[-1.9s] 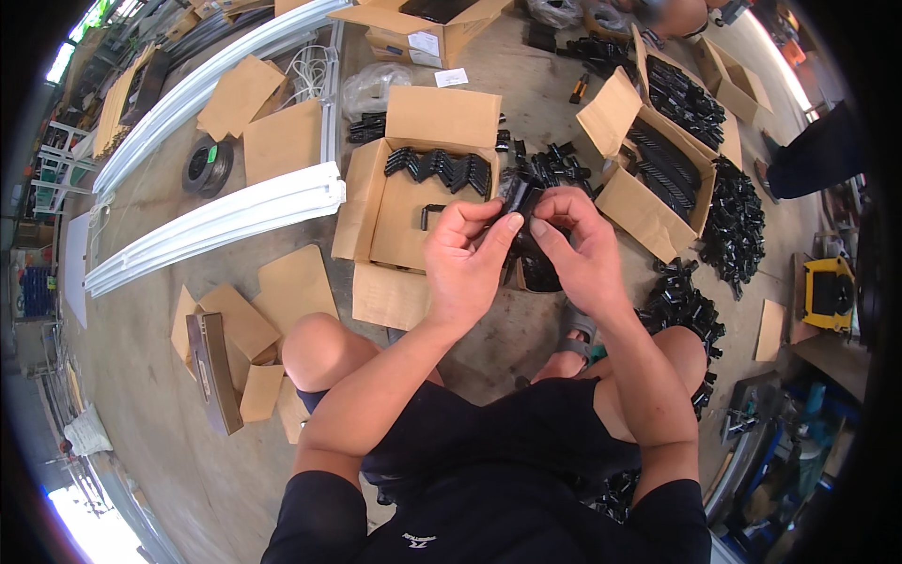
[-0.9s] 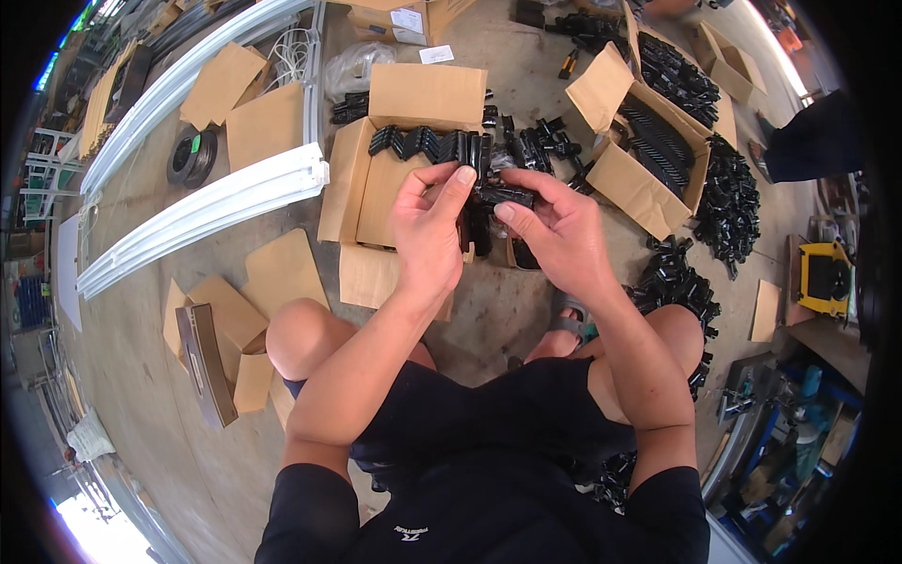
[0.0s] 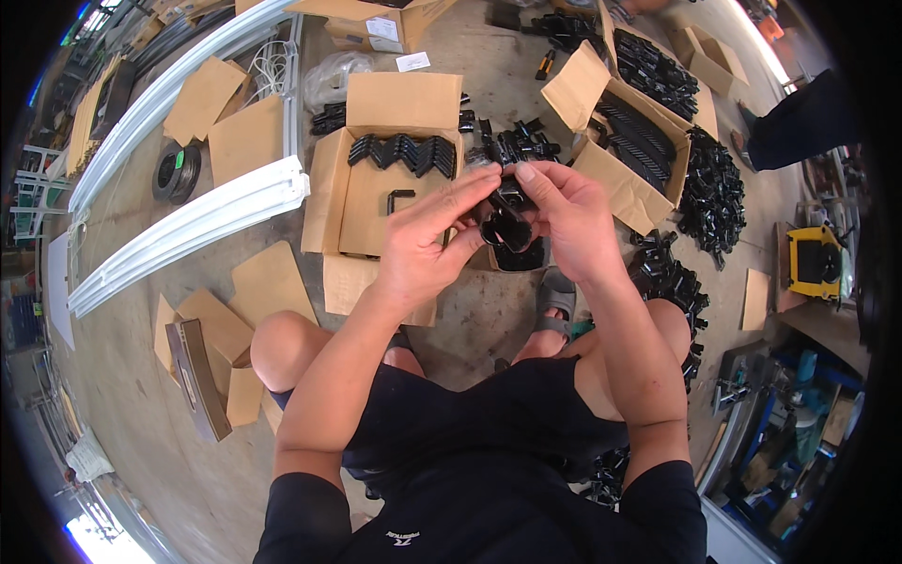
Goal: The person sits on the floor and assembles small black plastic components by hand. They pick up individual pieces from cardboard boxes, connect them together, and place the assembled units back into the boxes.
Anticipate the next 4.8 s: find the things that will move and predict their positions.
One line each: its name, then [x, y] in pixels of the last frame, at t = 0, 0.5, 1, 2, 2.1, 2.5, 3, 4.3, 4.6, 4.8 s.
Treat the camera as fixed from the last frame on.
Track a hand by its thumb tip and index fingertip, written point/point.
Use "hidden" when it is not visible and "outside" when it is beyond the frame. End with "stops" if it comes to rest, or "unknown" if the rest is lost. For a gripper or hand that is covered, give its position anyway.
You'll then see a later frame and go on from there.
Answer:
black T-shaped pipe connector: [506, 214] [502, 207] [502, 221] [454, 210] [451, 208] [432, 188] [457, 196] [476, 204] [465, 208] [460, 202]
left hand: [480, 227]/[496, 179] [486, 235]/[488, 197] [486, 250]/[488, 221] [443, 196]/[451, 176] [437, 192]/[445, 172] [434, 200]/[425, 179] [453, 215]/[441, 188] [465, 224]/[456, 194] [477, 226]/[462, 198] [473, 218]/[453, 191]
right hand: [524, 168]/[509, 174] [502, 229]/[503, 183] [501, 242]/[498, 203] [509, 171]/[510, 169] [517, 186]/[524, 185] [509, 230]/[510, 228] [517, 163]/[513, 153] [482, 212]/[481, 173] [483, 212]/[475, 179] [482, 205]/[476, 171]

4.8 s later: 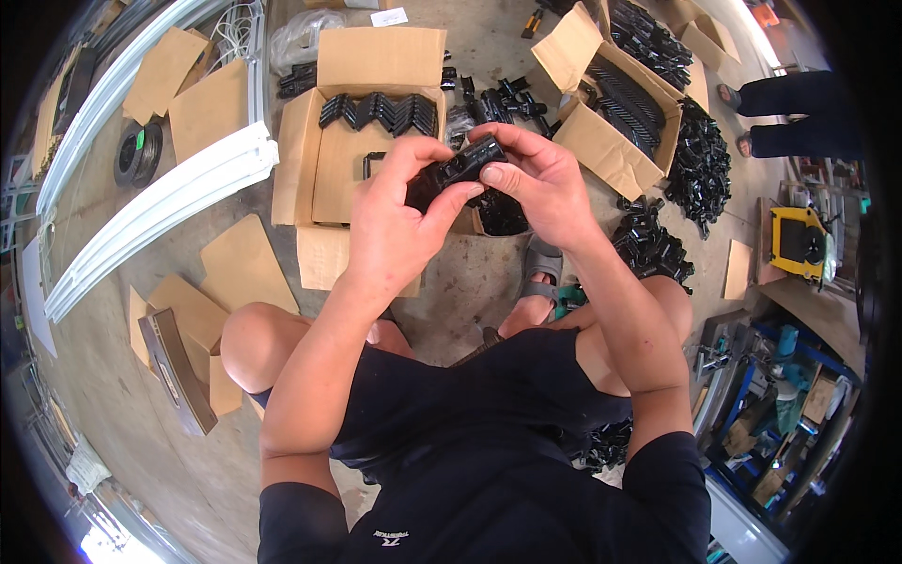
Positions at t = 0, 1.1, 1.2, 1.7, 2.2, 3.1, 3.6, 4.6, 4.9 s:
black T-shaped pipe connector: [457, 168] [400, 150] [380, 147] [316, 120] [344, 110] [317, 115] [334, 120] [401, 122] [413, 131]
left hand: [472, 186]/[449, 155] [370, 128]/[365, 115] [344, 123]/[344, 112] [257, 111]/[282, 98] [307, 92]/[312, 89] [278, 90]/[289, 88] [293, 93]/[303, 91] [371, 100]/[387, 102] [376, 107]/[388, 107]
right hand: [482, 171]/[474, 133] [472, 116]/[476, 112] [470, 139]/[476, 138] [455, 142]/[457, 144] [461, 132]/[460, 133] [455, 218]/[458, 215] [465, 210]/[467, 203] [419, 243]/[418, 219] [429, 249]/[417, 224]

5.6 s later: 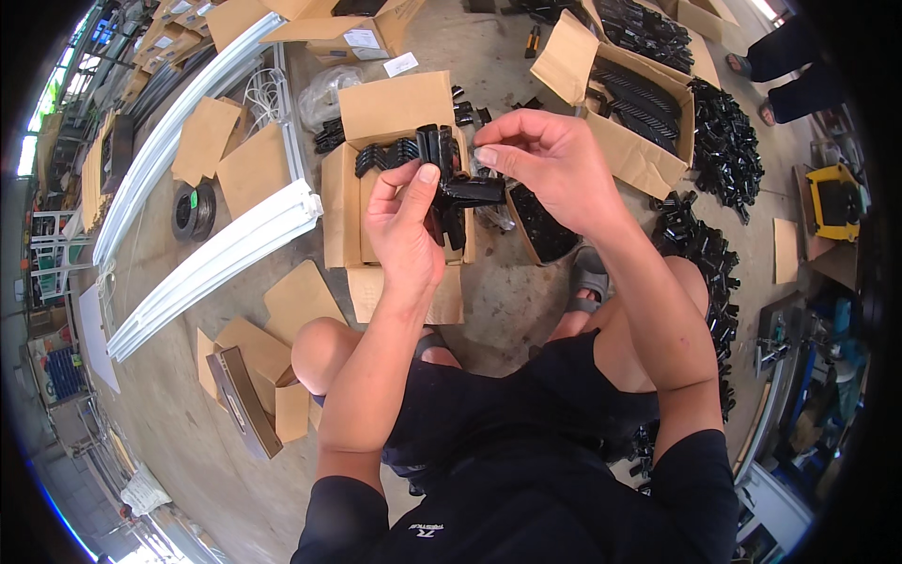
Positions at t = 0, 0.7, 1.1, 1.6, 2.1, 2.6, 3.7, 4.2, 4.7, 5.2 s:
black T-shaped pipe connector: [452, 183] [453, 190] [448, 192] [451, 189] [455, 186] [454, 186] [457, 189] [457, 189] [478, 170] hidden
small metal nut: [476, 151] [463, 171] [457, 172] hidden hidden hidden hidden hidden hidden hidden
left hand: [430, 170]/[423, 164] [438, 181]/[425, 171] [433, 182]/[421, 171] [437, 184]/[424, 176] [440, 181]/[426, 172] [440, 183]/[426, 174] [443, 187]/[429, 178] [442, 185]/[430, 176] [420, 161]/[421, 155] [438, 173]/[459, 164]
right hand: [486, 152]/[479, 142] [472, 174]/[466, 165] [466, 176]/[460, 164] [466, 174]/[463, 168] [471, 176]/[473, 171] [474, 172]/[479, 172] [475, 186]/[476, 172] [473, 180]/[475, 171] [497, 164]/[503, 145] [735, 310]/[740, 310]

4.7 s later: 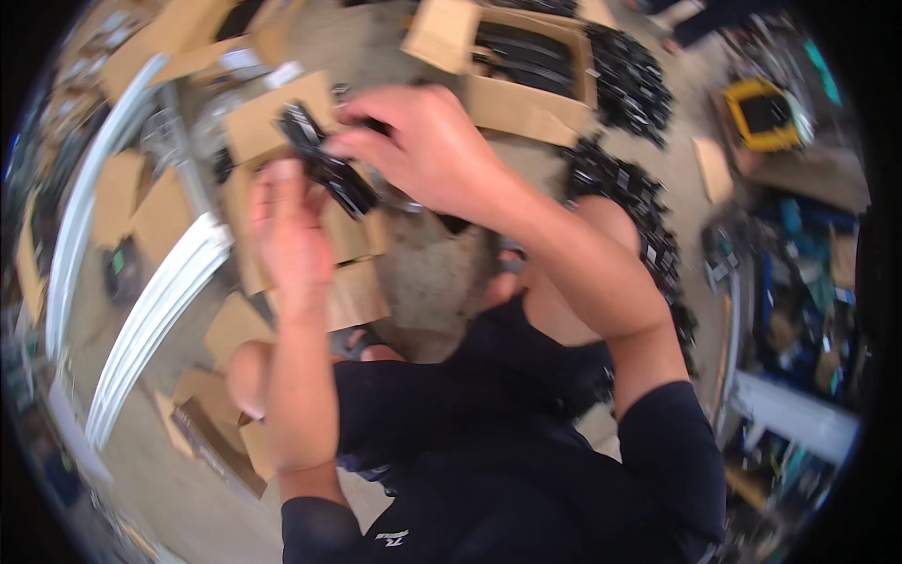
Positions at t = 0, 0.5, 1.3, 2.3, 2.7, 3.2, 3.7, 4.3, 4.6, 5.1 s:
black angled connector half: hidden hidden hidden [415, 133] [391, 136] [347, 143] [278, 159] [344, 168] [339, 155] [350, 170]
black angled connector half: hidden hidden hidden hidden [317, 161] [332, 154] [261, 178] [306, 197] [301, 169] [291, 176]
left hand: [283, 168]/[285, 162] [301, 175]/[324, 160] [179, 191]/[185, 171] [129, 248]/[145, 221] [130, 242]/[144, 216] [123, 250]/[137, 227] [259, 176]/[255, 166] [286, 184]/[306, 174] [312, 180]/[310, 156] [315, 181]/[300, 158]
right hand: [342, 148]/[348, 128] [665, 229]/[671, 228] [677, 186]/[675, 181] [414, 151]/[431, 128] [320, 161]/[317, 156] [338, 181]/[335, 174] [289, 174]/[290, 154] [359, 164]/[360, 108] [337, 173]/[348, 121] [349, 194]/[349, 170]

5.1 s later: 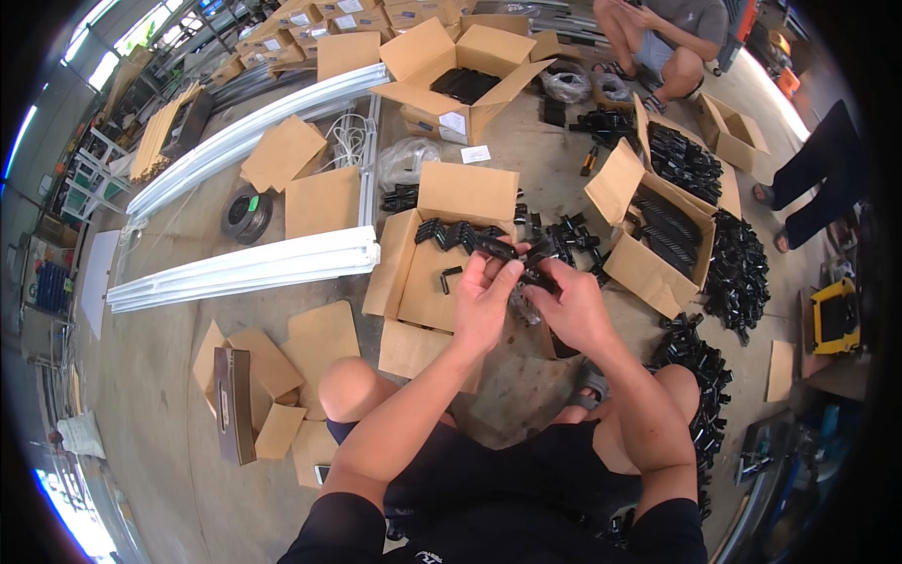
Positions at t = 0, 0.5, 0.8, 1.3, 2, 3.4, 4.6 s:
black angled connector half: [538, 271] [545, 257] [552, 245] [557, 235] [545, 249] [535, 270] [500, 242]
black angled connector half: [498, 250] [500, 253] [515, 248] [510, 250] [493, 241] [527, 240] hidden
left hand: [515, 264]/[510, 241] [513, 258]/[509, 234] [526, 268]/[533, 257] [503, 249]/[520, 236] [523, 265]/[525, 244] [539, 286]/[510, 226] [504, 260]/[475, 200]
right hand: [531, 287]/[536, 270] [526, 283]/[528, 264] [533, 280]/[539, 255] [541, 273]/[548, 240] [528, 288]/[540, 258] [547, 278]/[546, 247] [552, 304]/[557, 301]

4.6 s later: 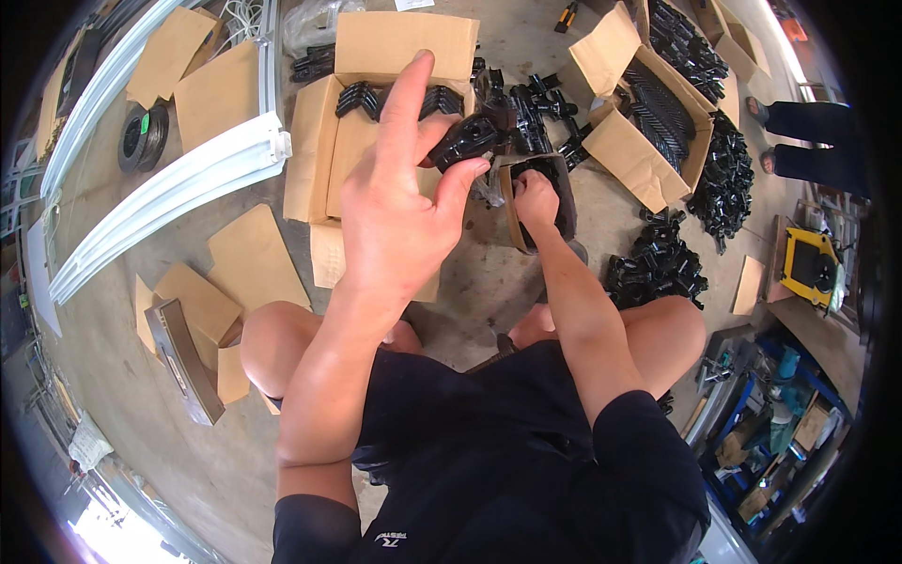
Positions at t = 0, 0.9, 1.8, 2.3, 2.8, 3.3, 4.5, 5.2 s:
black angled connector half: [472, 138] [550, 180] [531, 200] [504, 124] [436, 77] [426, 67] [510, 111] [519, 111]
black angled connector half: hidden hidden hidden [478, 163] [322, 60] [325, 61] [436, 105] [446, 102]
left hand: [476, 166]/[423, 66] [513, 203]/[526, 115] [522, 208]/[542, 127] [499, 178]/[487, 137] [365, 117]/[350, 82] [362, 105]/[352, 80] [452, 135]/[440, 115] [470, 133]/[454, 115]
right hand: [518, 182]/[523, 178] [626, 211]/[629, 191] [555, 196]/[546, 180] [598, 133]/[599, 120] [499, 166]/[502, 164] [484, 163]/[487, 166] [501, 124]/[495, 121] [506, 119]/[495, 127]

